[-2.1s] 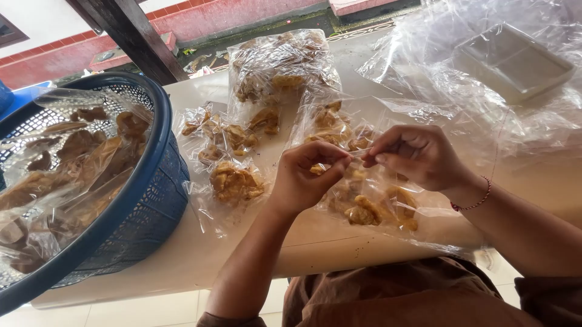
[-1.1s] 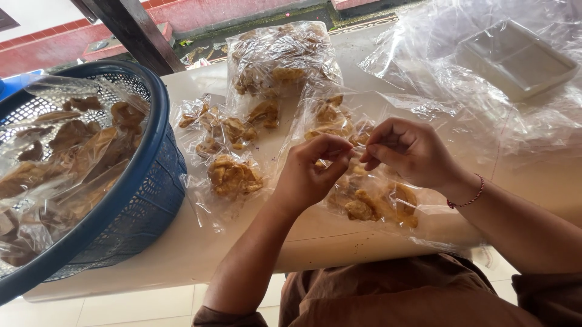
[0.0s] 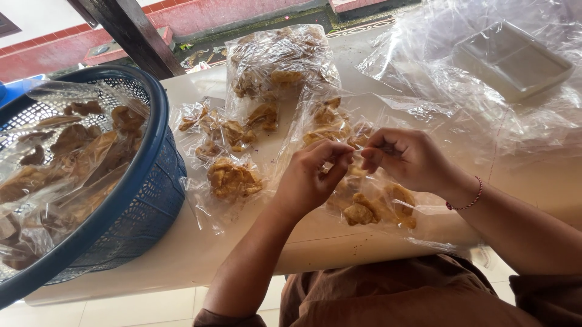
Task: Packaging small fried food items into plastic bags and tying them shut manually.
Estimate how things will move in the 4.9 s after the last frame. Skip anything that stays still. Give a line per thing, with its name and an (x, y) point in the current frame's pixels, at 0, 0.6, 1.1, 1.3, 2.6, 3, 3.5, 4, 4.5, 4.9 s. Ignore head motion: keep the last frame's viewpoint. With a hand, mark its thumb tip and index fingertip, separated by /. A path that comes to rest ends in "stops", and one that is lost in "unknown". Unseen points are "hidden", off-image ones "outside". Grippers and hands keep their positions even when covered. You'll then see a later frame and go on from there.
right hand: (364, 153)/(362, 155) (367, 162)/(365, 155) (364, 152)/(364, 159) (361, 157)/(359, 146) (367, 156)/(364, 147) (365, 163)/(365, 152) (361, 155)/(365, 168) (361, 156)/(361, 153) (367, 155)/(364, 146) (367, 158)/(366, 153)

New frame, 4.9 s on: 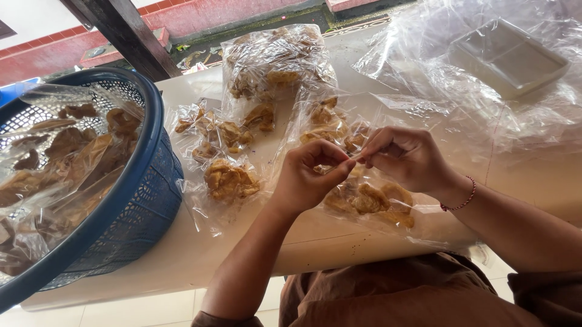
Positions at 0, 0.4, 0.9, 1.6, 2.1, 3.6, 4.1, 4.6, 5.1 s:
left hand: (350, 164)/(348, 158) (349, 163)/(349, 162) (345, 160)/(344, 163) (352, 165)/(350, 167) (351, 168)/(350, 167) (351, 168)/(347, 165) (349, 164)/(348, 166) (356, 168)/(351, 171) (350, 171)/(347, 171)
right hand: (365, 159)/(363, 154) (362, 162)/(356, 147) (361, 148)/(360, 156) (363, 161)/(360, 154) (361, 163)/(361, 163) (359, 167)/(357, 163) (354, 157)/(358, 168) (363, 163)/(360, 161) (358, 165)/(355, 164)

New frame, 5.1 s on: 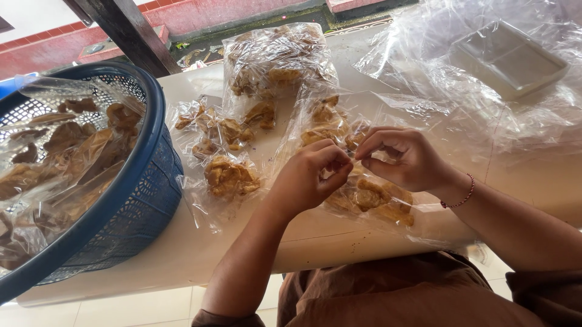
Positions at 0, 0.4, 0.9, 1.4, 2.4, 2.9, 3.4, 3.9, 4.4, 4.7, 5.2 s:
right hand: (359, 162)/(356, 160) (357, 160)/(361, 163) (361, 163)/(359, 158) (361, 162)/(357, 150) (367, 160)/(364, 159) (359, 162)/(359, 158) (361, 158)/(362, 174) (360, 163)/(361, 161) (366, 158)/(362, 153) (366, 158)/(364, 156) (361, 160)/(360, 153)

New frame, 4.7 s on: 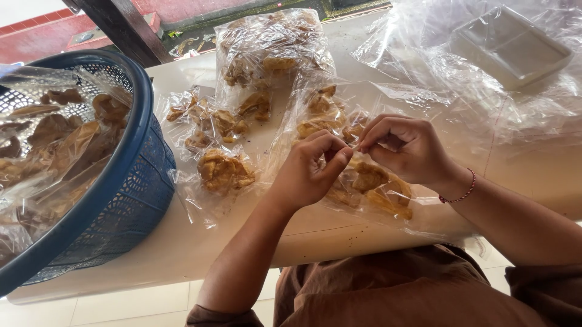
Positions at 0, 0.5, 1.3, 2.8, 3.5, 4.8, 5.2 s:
small clear plastic bag of fried snacks: (363, 174) (361, 176) (365, 175) (358, 179) (353, 164) (351, 181) (354, 182)
left hand: (347, 152)/(347, 159) (346, 157)/(341, 159) (354, 159)/(349, 163) (348, 154)/(345, 154) (353, 173)/(350, 151) (344, 147)/(349, 136) (338, 142)/(348, 139)
right hand: (365, 150)/(363, 149) (360, 152)/(358, 145) (365, 152)/(361, 144) (349, 164)/(351, 158) (380, 118)/(379, 123) (364, 139)/(358, 152) (374, 137)/(370, 134)

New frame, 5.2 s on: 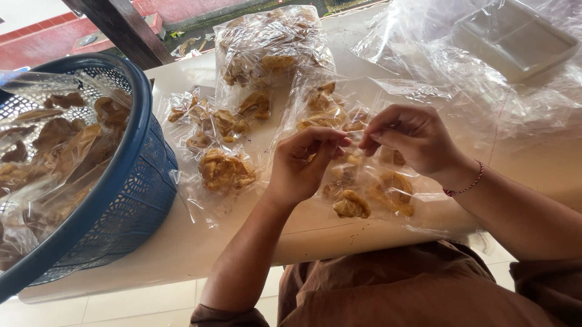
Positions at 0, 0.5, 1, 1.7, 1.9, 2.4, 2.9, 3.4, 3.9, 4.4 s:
left hand: (336, 140)/(345, 136) (335, 143)/(340, 135) (336, 149)/(343, 141) (336, 142)/(341, 137) (338, 150)/(342, 144) (337, 141)/(339, 138) (343, 143)/(345, 141) (337, 148)/(337, 145) (339, 146)/(337, 145) (343, 154)/(340, 155)
right hand: (372, 133)/(368, 131) (367, 134)/(363, 128) (369, 146)/(365, 135) (368, 139)/(365, 131) (368, 143)/(369, 137) (365, 137)/(364, 139) (364, 142)/(362, 133) (361, 150)/(360, 133) (360, 147)/(356, 135) (356, 148)/(354, 146)

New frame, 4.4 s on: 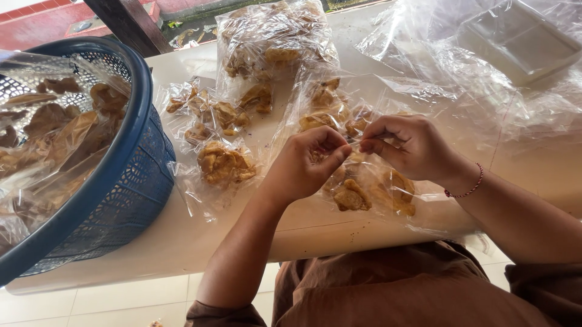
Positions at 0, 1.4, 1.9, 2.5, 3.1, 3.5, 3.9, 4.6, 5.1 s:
left hand: (349, 151)/(345, 151) (354, 148)/(352, 146) (351, 151)/(347, 149) (351, 145)/(356, 141) (353, 155)/(353, 144) (349, 147)/(347, 144) (351, 149)/(350, 144) (354, 150)/(353, 149) (359, 150)/(355, 150)
right hand: (361, 145)/(360, 143) (364, 147)/(366, 148) (362, 151)/(362, 141) (370, 145)/(369, 137) (367, 146)/(366, 152) (366, 151)/(363, 148) (365, 149)/(365, 145) (366, 147)/(369, 152) (367, 150)/(367, 145)

